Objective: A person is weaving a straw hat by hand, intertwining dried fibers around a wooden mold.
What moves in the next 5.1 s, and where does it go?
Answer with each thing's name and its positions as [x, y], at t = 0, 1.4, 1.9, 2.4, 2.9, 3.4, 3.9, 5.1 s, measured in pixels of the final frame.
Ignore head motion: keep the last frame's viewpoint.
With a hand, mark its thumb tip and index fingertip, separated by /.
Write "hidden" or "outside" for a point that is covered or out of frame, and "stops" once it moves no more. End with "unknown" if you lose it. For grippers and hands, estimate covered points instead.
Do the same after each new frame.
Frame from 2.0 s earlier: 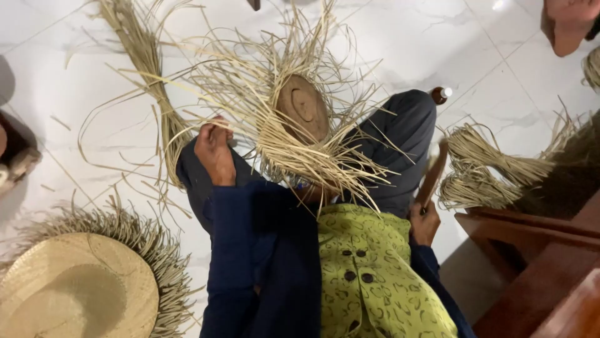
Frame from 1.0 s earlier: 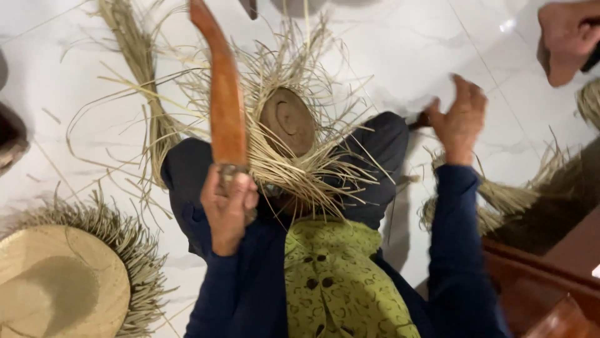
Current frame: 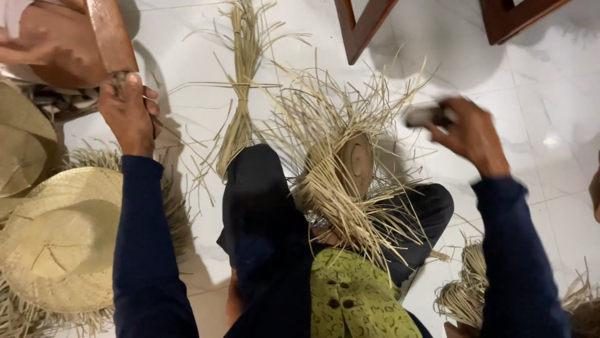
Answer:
knife in wooden sheath: [112, 39] [56, 70] hidden hidden hidden hidden hidden hidden
brown bottle with white cap: [427, 116] [149, 34] [159, 42] [168, 40] [168, 38] [165, 48] stops
unfinished straw hat on wooden mold: [341, 169] [341, 169] [341, 169] [341, 169] [341, 169] [341, 169] [341, 169] [319, 146]
left hand: [131, 76]/[130, 85] [85, 64]/[91, 61] [248, 149]/[237, 134] [239, 138]/[232, 127] [241, 140]/[235, 129] [246, 145]/[248, 138] [266, 164]/[271, 144] [304, 137]/[280, 164]
right hand: [428, 136]/[439, 103] [153, 52]/[139, 14] [167, 57]/[157, 19] [175, 52]/[169, 31] [177, 50]/[168, 9] [348, 77]/[346, 65] [367, 138]/[363, 131] [351, 125]/[353, 118]

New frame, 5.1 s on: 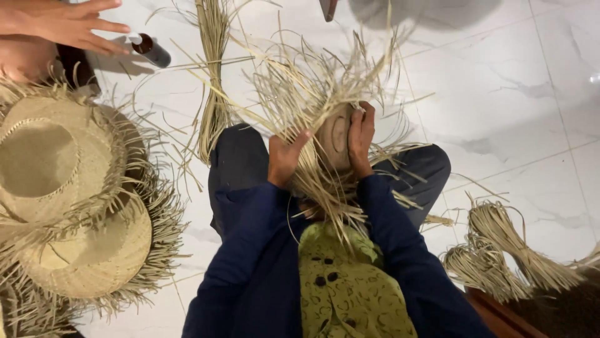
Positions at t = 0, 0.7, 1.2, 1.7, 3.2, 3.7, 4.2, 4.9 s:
long tied bundle of straw: [214, 73] [214, 73] [214, 73] [214, 73] [214, 73] [214, 73] [226, 72] [227, 91]
single straw strand: hidden hidden hidden hidden hidden [256, 172] [363, 277] [374, 194]
left hand: [309, 127]/[287, 156] [313, 130]/[302, 132] [306, 123]/[300, 132] [311, 125]/[303, 134] [269, 188]/[263, 192] [214, 126]/[209, 133] [219, 83]/[217, 87] [359, 195]/[372, 194]
right hand: [358, 109]/[361, 102] [352, 111]/[362, 101] [308, 185]/[307, 175] [287, 184]/[277, 158] [325, 205]/[304, 191] [285, 214]/[279, 204] [554, 319]/[576, 320] [384, 212]/[370, 199]

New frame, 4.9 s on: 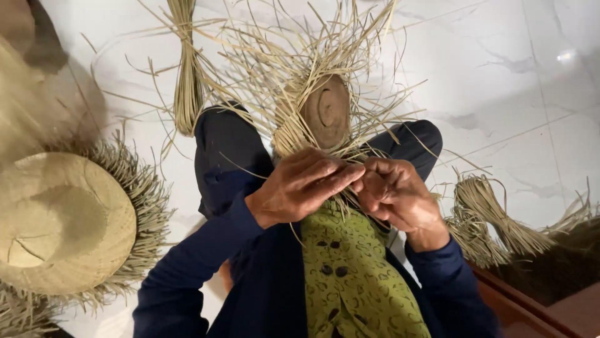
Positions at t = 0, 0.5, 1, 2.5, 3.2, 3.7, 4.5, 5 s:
unfinished straw hat on wooden mold: [315, 115] [315, 115] [315, 115] [315, 115] [315, 115] [290, 100] [289, 110] [301, 102]
single straw strand: [361, 174] [408, 174] [308, 124] [355, 140] [285, 145] [253, 131] hidden hidden
left hand: [345, 175]/[360, 174] [184, 106]/[189, 108] [117, 119]/[131, 111] [99, 133]/[104, 146] [285, 146]/[283, 155] [221, 159]/[227, 157] [260, 130]/[265, 131] [269, 134]/[266, 130]
right hand: [373, 191]/[357, 179] [580, 256]/[576, 257] [555, 104]/[549, 82] [577, 226]/[569, 207] [286, 148]/[286, 140] [279, 129]/[285, 128] [318, 64]/[318, 69] [264, 136]/[269, 130]

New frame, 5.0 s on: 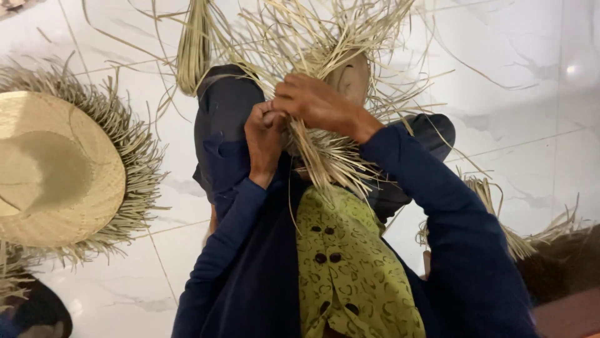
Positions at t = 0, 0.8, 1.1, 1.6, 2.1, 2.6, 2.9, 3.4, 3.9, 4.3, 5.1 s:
left hand: [283, 115]/[279, 110] [283, 113]/[283, 128] [281, 107]/[282, 107] [283, 102]/[284, 107] [284, 96]/[285, 113] [292, 106]/[289, 98] [284, 97]/[285, 99] [293, 97]/[286, 105] [298, 107]/[291, 92] [293, 96]/[291, 96] [297, 96]/[293, 95]
right hand: [278, 116]/[283, 110] [275, 100]/[265, 85] [290, 110]/[279, 93] [295, 104]/[282, 87] [295, 121]/[287, 101] [279, 87]/[282, 90] [298, 112]/[295, 106] [283, 95]/[288, 85] [291, 81]/[291, 90] [307, 107]/[300, 114] [300, 90]/[300, 95]

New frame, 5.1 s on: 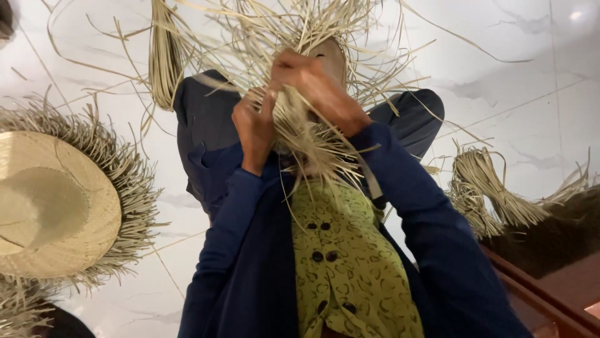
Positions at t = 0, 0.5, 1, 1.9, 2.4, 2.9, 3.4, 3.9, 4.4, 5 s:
unfinished straw hat on wooden mold: [309, 80] [310, 78] [309, 80] [309, 82] [311, 82] [311, 82] [313, 81] [307, 82] [303, 83] [296, 82]
left hand: [273, 95]/[269, 94] [271, 92]/[272, 86] [273, 90]/[272, 88] [275, 85]/[271, 95] [278, 86]/[271, 92] [276, 87]/[271, 87] [284, 77]/[276, 84] [278, 77]/[270, 86] [278, 66]/[264, 95] [290, 147]/[280, 126]
right hand: [272, 89]/[274, 94] [281, 81]/[279, 74] [271, 73]/[274, 74] [283, 73]/[291, 73] [286, 72]/[286, 80] [284, 71]/[279, 58] [294, 104]/[298, 109] [367, 148]/[355, 136] [357, 113]/[356, 108] [299, 126]/[295, 125]

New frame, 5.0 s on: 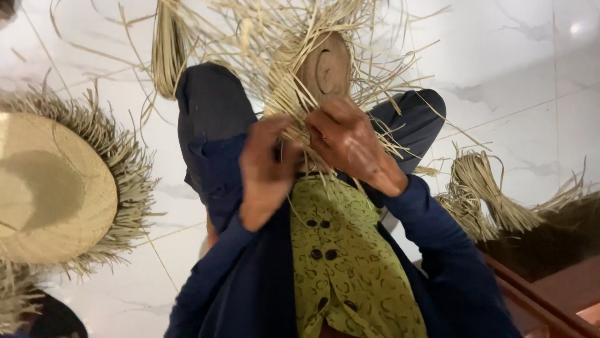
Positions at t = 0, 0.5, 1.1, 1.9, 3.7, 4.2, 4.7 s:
long tied bundle of straw: [169, 43] [169, 43] [169, 43] [126, 15] [194, 26] stops
left hand: [302, 142]/[293, 120] [341, 134]/[345, 140] [146, 13]/[163, 27] outside unknown
right hand: [311, 122]/[307, 121] [351, 142]/[355, 144] [414, 111]/[414, 113] [411, 102]/[414, 107] [410, 107]/[413, 108] [405, 109]/[408, 110] [428, 92]/[425, 89]

